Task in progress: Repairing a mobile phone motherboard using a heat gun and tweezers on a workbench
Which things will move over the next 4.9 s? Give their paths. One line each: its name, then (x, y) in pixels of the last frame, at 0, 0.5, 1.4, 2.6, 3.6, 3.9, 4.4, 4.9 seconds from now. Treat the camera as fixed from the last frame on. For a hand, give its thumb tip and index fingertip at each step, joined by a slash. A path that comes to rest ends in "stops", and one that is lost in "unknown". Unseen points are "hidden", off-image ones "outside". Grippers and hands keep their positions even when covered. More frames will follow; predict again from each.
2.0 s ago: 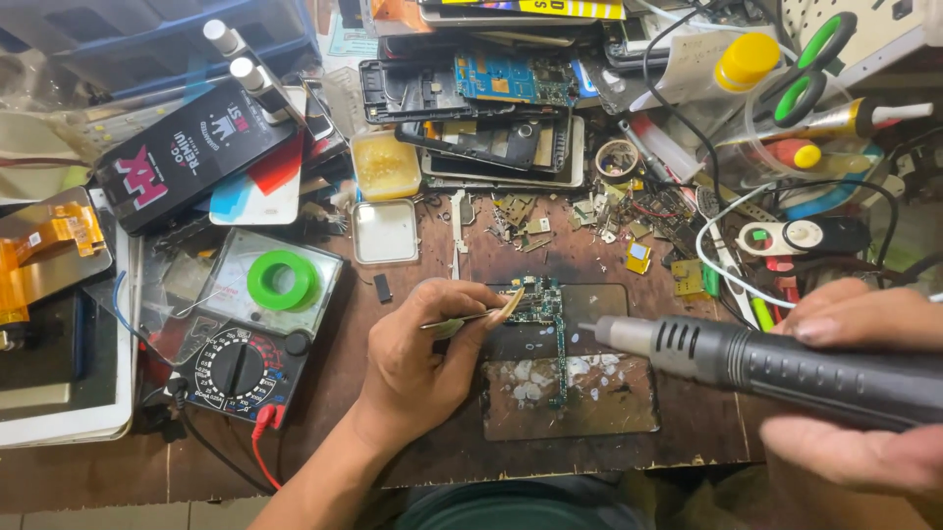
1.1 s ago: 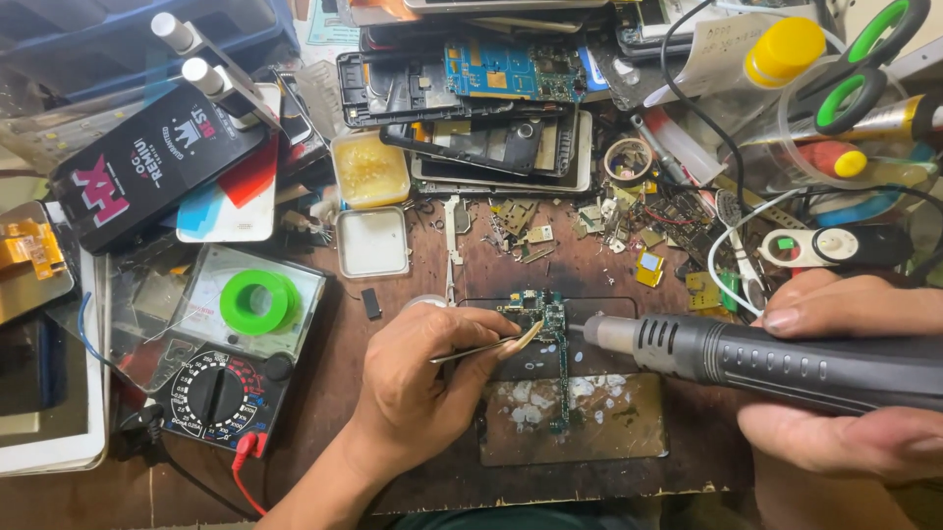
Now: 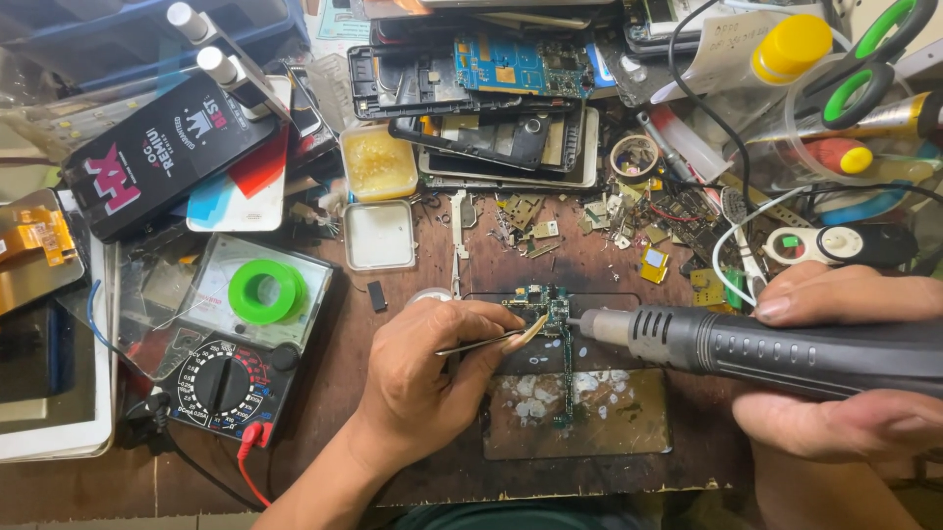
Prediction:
black and gray heat gun: (766, 350) (769, 342) (770, 336) (765, 337) (748, 332) stops
right hand: (924, 430)/(835, 328) (929, 386)/(812, 325) (919, 368)/(802, 298) (897, 377)/(786, 306) (891, 367)/(789, 318) (885, 372)/(780, 314) (887, 378)/(797, 316) (877, 386)/(805, 324)

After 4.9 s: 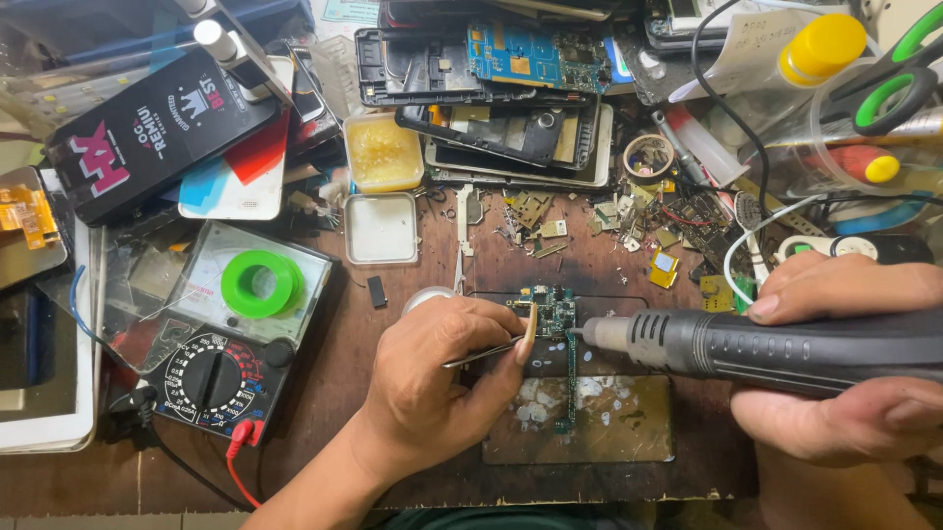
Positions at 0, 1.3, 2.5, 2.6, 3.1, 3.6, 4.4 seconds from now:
right hand: (910, 407)/(827, 337) (918, 403)/(815, 322) (922, 396)/(830, 322) (909, 397)/(872, 343) (924, 386)/(847, 318) (933, 384)/(822, 322) (914, 379)/(795, 320)

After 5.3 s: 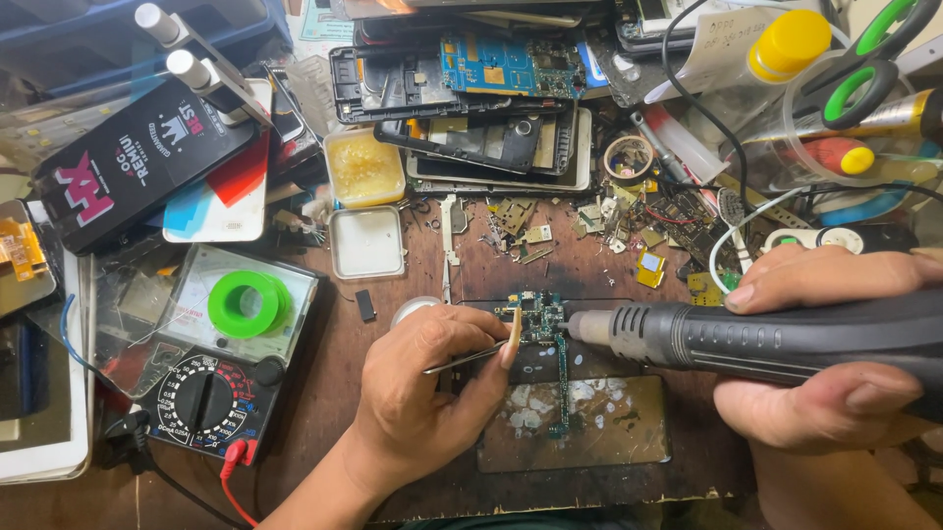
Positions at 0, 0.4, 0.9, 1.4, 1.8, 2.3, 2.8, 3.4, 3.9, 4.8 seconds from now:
left hand: (508, 349)/(487, 352) (508, 349)/(487, 352) (508, 349)/(487, 352) (508, 349)/(486, 349) (492, 338)/(464, 344) (491, 343)/(462, 341) (505, 347)/(483, 344) stops
right hand: (875, 371)/(766, 317) (877, 374)/(758, 314) (896, 380)/(772, 308) (900, 382)/(783, 311) (889, 378)/(784, 317) (906, 381)/(781, 308) (898, 390)/(756, 304) (893, 370)/(757, 307) (886, 376)/(755, 302) (880, 376)/(758, 291)

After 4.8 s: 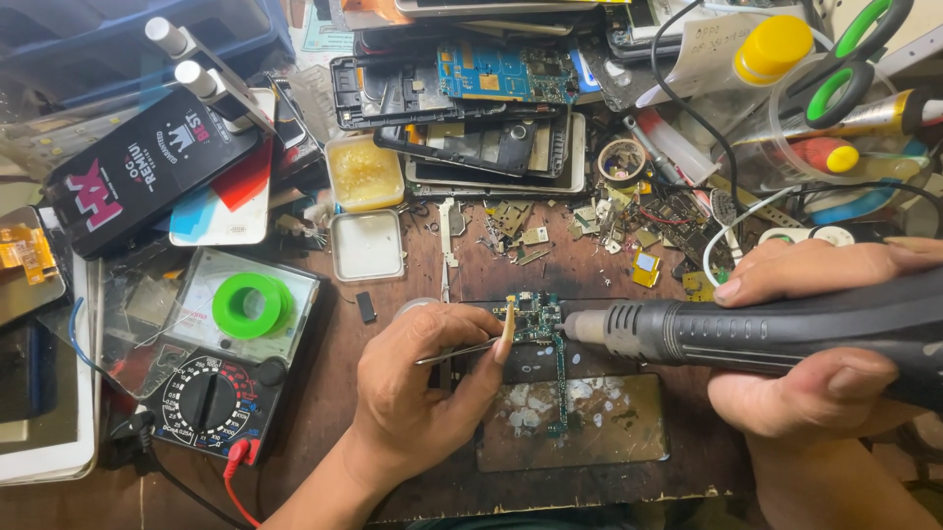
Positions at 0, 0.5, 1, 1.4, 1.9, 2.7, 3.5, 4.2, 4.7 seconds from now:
right hand: (861, 360)/(747, 285) (859, 356)/(743, 290) (862, 362)/(745, 287) (861, 354)/(747, 284) (861, 353)/(744, 289) (868, 351)/(749, 291) (856, 348)/(744, 289) (862, 349)/(753, 298) (875, 349)/(767, 298)

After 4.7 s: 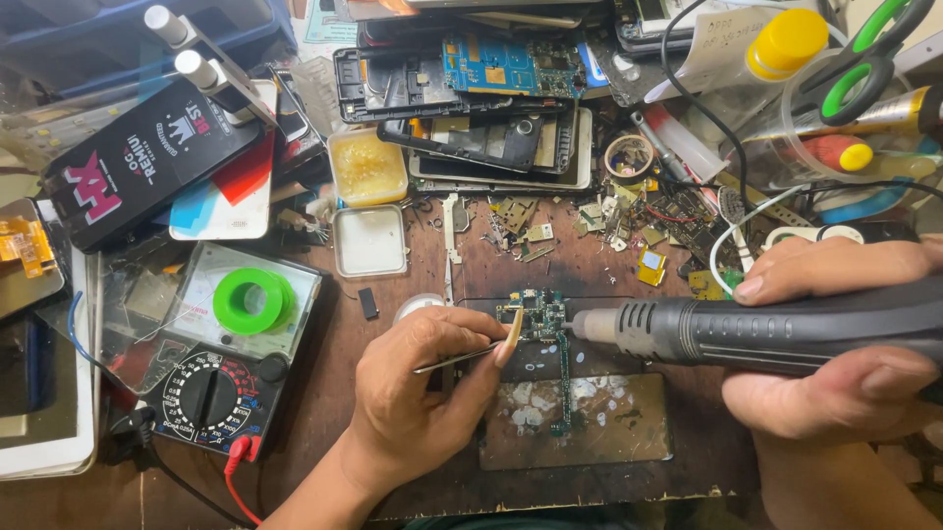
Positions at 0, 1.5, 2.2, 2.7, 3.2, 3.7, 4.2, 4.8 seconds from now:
metal tweezers: (474, 353) (484, 349) (484, 347) (484, 348) (485, 348) (485, 348) (477, 350) (455, 333)
left hand: (503, 348)/(479, 350) (511, 347)/(487, 348) (510, 346)/(488, 346) (511, 345)/(490, 348) (510, 347)/(488, 347) (511, 347)/(490, 346) (508, 348)/(485, 347) (469, 330)/(449, 323)
right hand: (894, 353)/(778, 298) (888, 352)/(777, 295) (885, 352)/(774, 293) (886, 348)/(771, 297) (889, 348)/(775, 295) (884, 350)/(775, 295) (900, 359)/(776, 299) (903, 365)/(824, 310)

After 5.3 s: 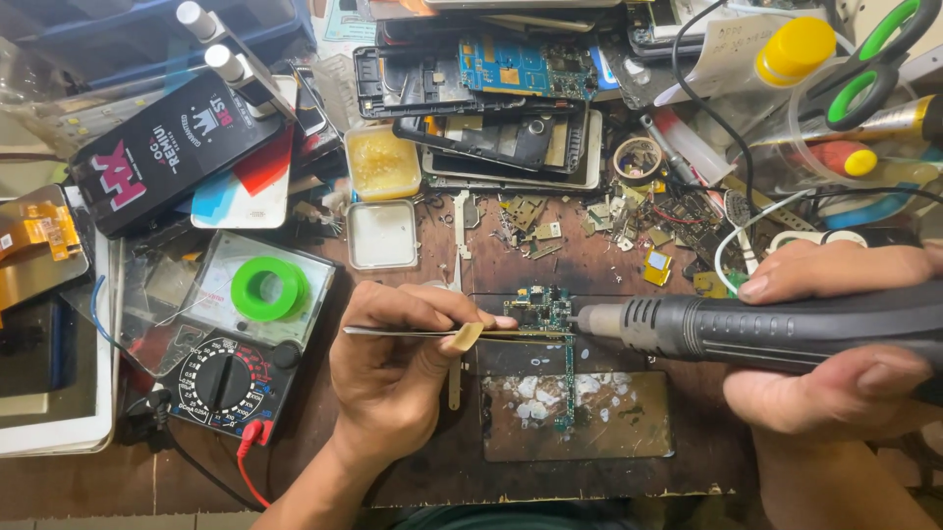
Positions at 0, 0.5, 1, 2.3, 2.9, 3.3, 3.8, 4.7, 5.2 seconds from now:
metal tweezers: (446, 333) (437, 308) (438, 308) (466, 318) (485, 332) stops
left hand: (455, 337)/(431, 328) (439, 311)/(415, 303) (440, 309)/(417, 301) (482, 322)/(481, 307) (508, 330)/(504, 320) (518, 337)/(509, 327) stops
right hand: (888, 347)/(785, 302) (886, 353)/(792, 312) (880, 340)/(775, 299) (903, 350)/(806, 308) (897, 348)/(794, 303) (902, 347)/(816, 305) (895, 348)/(826, 307) (902, 359)/(816, 308) (895, 362)/(842, 307)

